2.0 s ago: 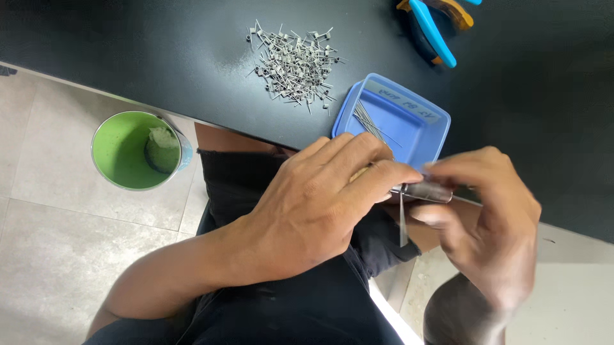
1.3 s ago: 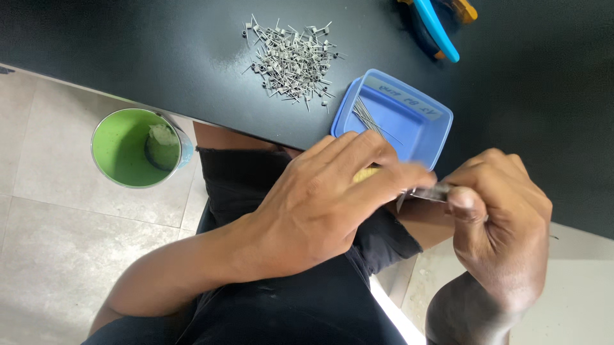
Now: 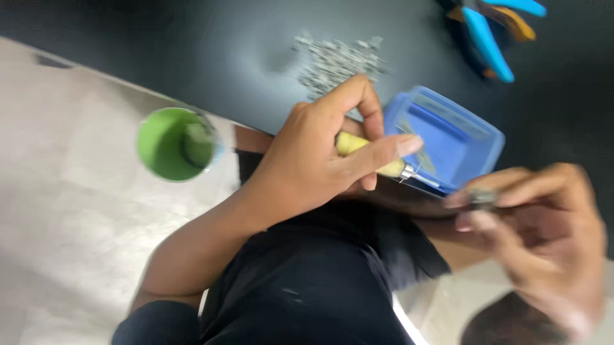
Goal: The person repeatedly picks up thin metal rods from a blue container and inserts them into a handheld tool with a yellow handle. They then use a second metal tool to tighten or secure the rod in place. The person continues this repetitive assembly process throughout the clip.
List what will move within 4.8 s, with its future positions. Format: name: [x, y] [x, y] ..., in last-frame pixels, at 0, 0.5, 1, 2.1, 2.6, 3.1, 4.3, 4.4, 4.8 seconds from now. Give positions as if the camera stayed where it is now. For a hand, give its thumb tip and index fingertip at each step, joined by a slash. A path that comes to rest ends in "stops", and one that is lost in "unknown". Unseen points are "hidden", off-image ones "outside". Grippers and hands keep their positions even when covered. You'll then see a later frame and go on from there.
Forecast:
yellow-handled mandrel tool: [369, 155] [281, 107] [373, 211] [380, 251] [383, 265] [381, 202] [432, 216] [430, 215] [426, 211]
metal cylindrical winding tool: [482, 198] hidden hidden hidden hidden [478, 233] [470, 224] [475, 224] [478, 221]
thin metal rod: hidden hidden hidden [439, 267] [440, 268] [420, 179] [444, 213] [449, 216] [453, 214]
left hand: [416, 145]/[369, 142] [314, 74]/[286, 82] [398, 220]/[396, 213] [418, 280]/[418, 270] [417, 288]/[438, 290] [408, 213]/[416, 208] [434, 206]/[440, 208] [433, 211]/[448, 209] [431, 205]/[442, 208]
right hand: [470, 224]/[509, 207] [421, 159]/[453, 152] [421, 149]/[443, 149] [446, 269]/[442, 264] [446, 269]/[444, 266] [466, 245]/[478, 206] [475, 236]/[503, 228] [477, 242]/[493, 219] [478, 241]/[495, 216]

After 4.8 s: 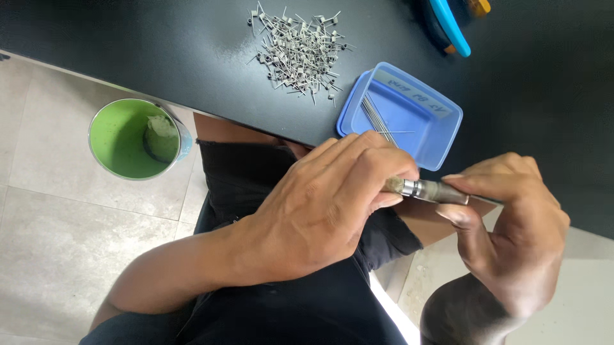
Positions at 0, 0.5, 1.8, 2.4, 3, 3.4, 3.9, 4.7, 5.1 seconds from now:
yellow-handled mandrel tool: [391, 185] [370, 178] [333, 145] [274, 139] [348, 206] [343, 223] [386, 260] [354, 192] [361, 194]
metal cylindrical winding tool: [443, 193] [439, 197] [440, 189] [468, 181] [501, 171] hidden hidden [451, 199] [424, 204]
thin metal rod: [418, 187] [410, 197] [383, 160] hidden hidden hidden hidden hidden hidden
thin metal rod: hidden hidden hidden hidden [418, 200] [404, 232] [409, 241] [398, 150] [390, 163]
left hand: [396, 180]/[406, 180] [396, 182]/[428, 183] [381, 135]/[337, 131] [318, 124]/[289, 119] [380, 223]/[388, 222] [383, 241]/[385, 237] [387, 262]/[411, 259] [379, 202]/[396, 193] [383, 206]/[399, 187]
right hand: [443, 211]/[458, 186] [464, 205]/[454, 210] [432, 214]/[471, 189] [391, 132]/[410, 136] [442, 212]/[445, 212] [409, 231]/[408, 234] [412, 238]/[417, 243] [440, 220]/[478, 190] [427, 217]/[450, 203]

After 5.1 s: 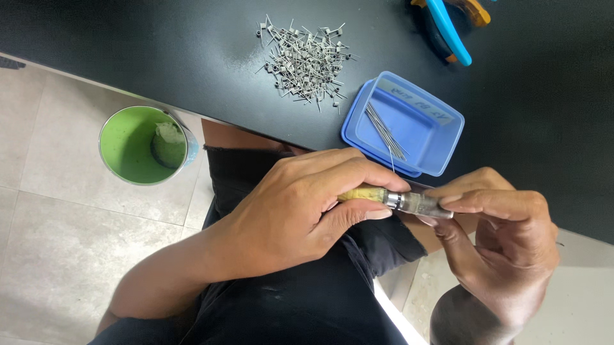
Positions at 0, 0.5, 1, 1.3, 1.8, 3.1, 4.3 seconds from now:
yellow-handled mandrel tool: [365, 195] [397, 194] [370, 178] [371, 180] [372, 177] [240, 89] [342, 220]
metal cylindrical winding tool: [427, 206] [436, 199] [441, 199] [442, 199] [446, 198] hidden hidden
thin metal rod: [392, 165] [411, 193] [423, 213] [410, 218] [420, 206] hidden hidden
left hand: [385, 206]/[402, 187] [398, 185]/[403, 187] [400, 187]/[423, 178] [399, 185]/[423, 184] [399, 184]/[427, 178] [296, 65]/[252, 65] [384, 238]/[389, 238]
right hand: [430, 219]/[453, 205] [427, 224]/[448, 177] [446, 206]/[472, 203] [443, 222]/[440, 191] [440, 204]/[477, 197] [431, 135]/[423, 138] [424, 237]/[419, 230]

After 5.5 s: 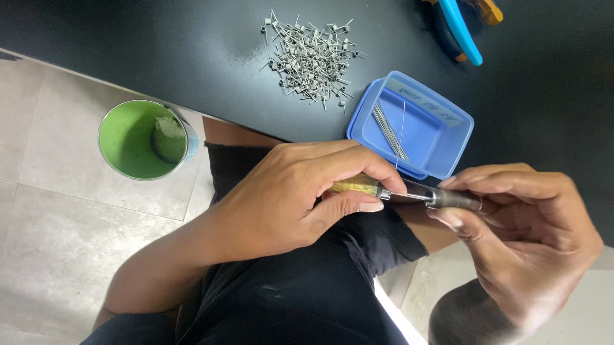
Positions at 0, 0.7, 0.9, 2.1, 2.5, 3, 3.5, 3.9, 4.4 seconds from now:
yellow-handled mandrel tool: [355, 187] [370, 194] [382, 198] [382, 176] [381, 177] [380, 176] [366, 158] [215, 68] [327, 184]
metal cylindrical winding tool: [455, 199] [441, 208] [448, 209] [456, 199] [455, 199] [452, 199] [443, 194] hidden hidden
thin metal rod: [400, 146] [415, 198] [421, 200] [433, 210] [426, 211] [421, 203] [424, 182] hidden hidden
left hand: [378, 197]/[394, 191] [395, 206]/[411, 190] [409, 212]/[417, 194] [412, 180]/[434, 180] [400, 175]/[432, 181] [407, 186]/[433, 180] [419, 173]/[373, 149] [270, 33]/[219, 37] [356, 197]/[354, 179]
right hand: [439, 217]/[486, 186] [443, 221]/[467, 211] [450, 224]/[481, 201] [438, 213]/[480, 187] [439, 224]/[478, 173] [429, 225]/[472, 168] [441, 210]/[443, 187] [439, 131]/[431, 133] [412, 141]/[429, 135]

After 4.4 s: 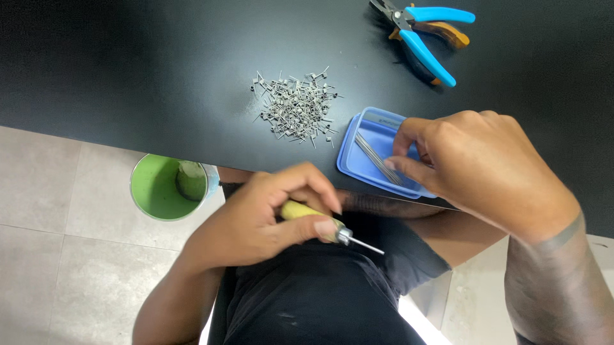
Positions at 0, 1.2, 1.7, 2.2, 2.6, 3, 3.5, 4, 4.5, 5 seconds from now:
yellow-handled mandrel tool: [309, 218] [338, 258] [341, 269] [334, 224] [343, 225] [365, 234] [351, 215] [352, 209] stops
metal cylindrical winding tool: hidden hidden hidden [436, 228] [412, 229] [422, 229] [424, 226] [429, 220] [433, 220] [435, 221]
thin metal rod: hidden [400, 262] [398, 268] [368, 185] [373, 192] [394, 229] [390, 255] [397, 240] [404, 234] [401, 228]
left hand: [335, 227]/[334, 210] [375, 275]/[382, 269] [374, 292]/[394, 295] [352, 232]/[369, 225] [364, 237]/[375, 219] [378, 236]/[381, 226] [369, 214]/[397, 219] [367, 207]/[400, 207] [366, 208]/[401, 206] [378, 215]/[399, 212]
right hand: [395, 165]/[412, 157] [404, 264]/[408, 265] [403, 266]/[402, 269] [425, 249]/[440, 207] [405, 246]/[433, 226] [438, 242]/[438, 240] [444, 234]/[445, 240] [423, 242]/[440, 199] [425, 231]/[456, 213] [415, 230]/[439, 208]

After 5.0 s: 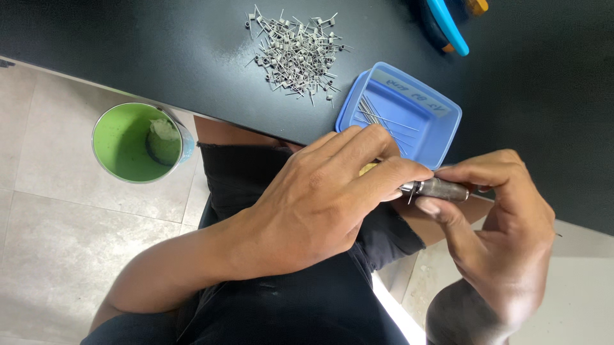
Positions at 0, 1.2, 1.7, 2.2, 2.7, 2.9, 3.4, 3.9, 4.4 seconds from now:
yellow-handled mandrel tool: [368, 168] [267, 121] [348, 194] [343, 227] [351, 239] [350, 225] [340, 223] [338, 237] [347, 256]
metal cylindrical winding tool: [444, 190] hidden [509, 152] [478, 170] [475, 176] [462, 188] [486, 197] [454, 189] [458, 198]
thin metal rod: hidden hidden [419, 181] [412, 243] [425, 245] [428, 203] [428, 207] [400, 257] [412, 262]
left hand: [394, 175]/[421, 171] [308, 107]/[284, 100] [374, 215]/[388, 204] [392, 245]/[396, 243] [396, 272]/[416, 279] [394, 244]/[417, 242] [379, 244]/[385, 222] [384, 258]/[382, 252] [384, 284]/[408, 288]
right hand: [423, 198]/[450, 177] [394, 131]/[412, 132] [452, 184]/[465, 187] [434, 237]/[423, 228] [438, 243]/[425, 223] [428, 222]/[416, 205] [451, 224]/[448, 230] [419, 256]/[400, 245] [430, 262]/[410, 252]

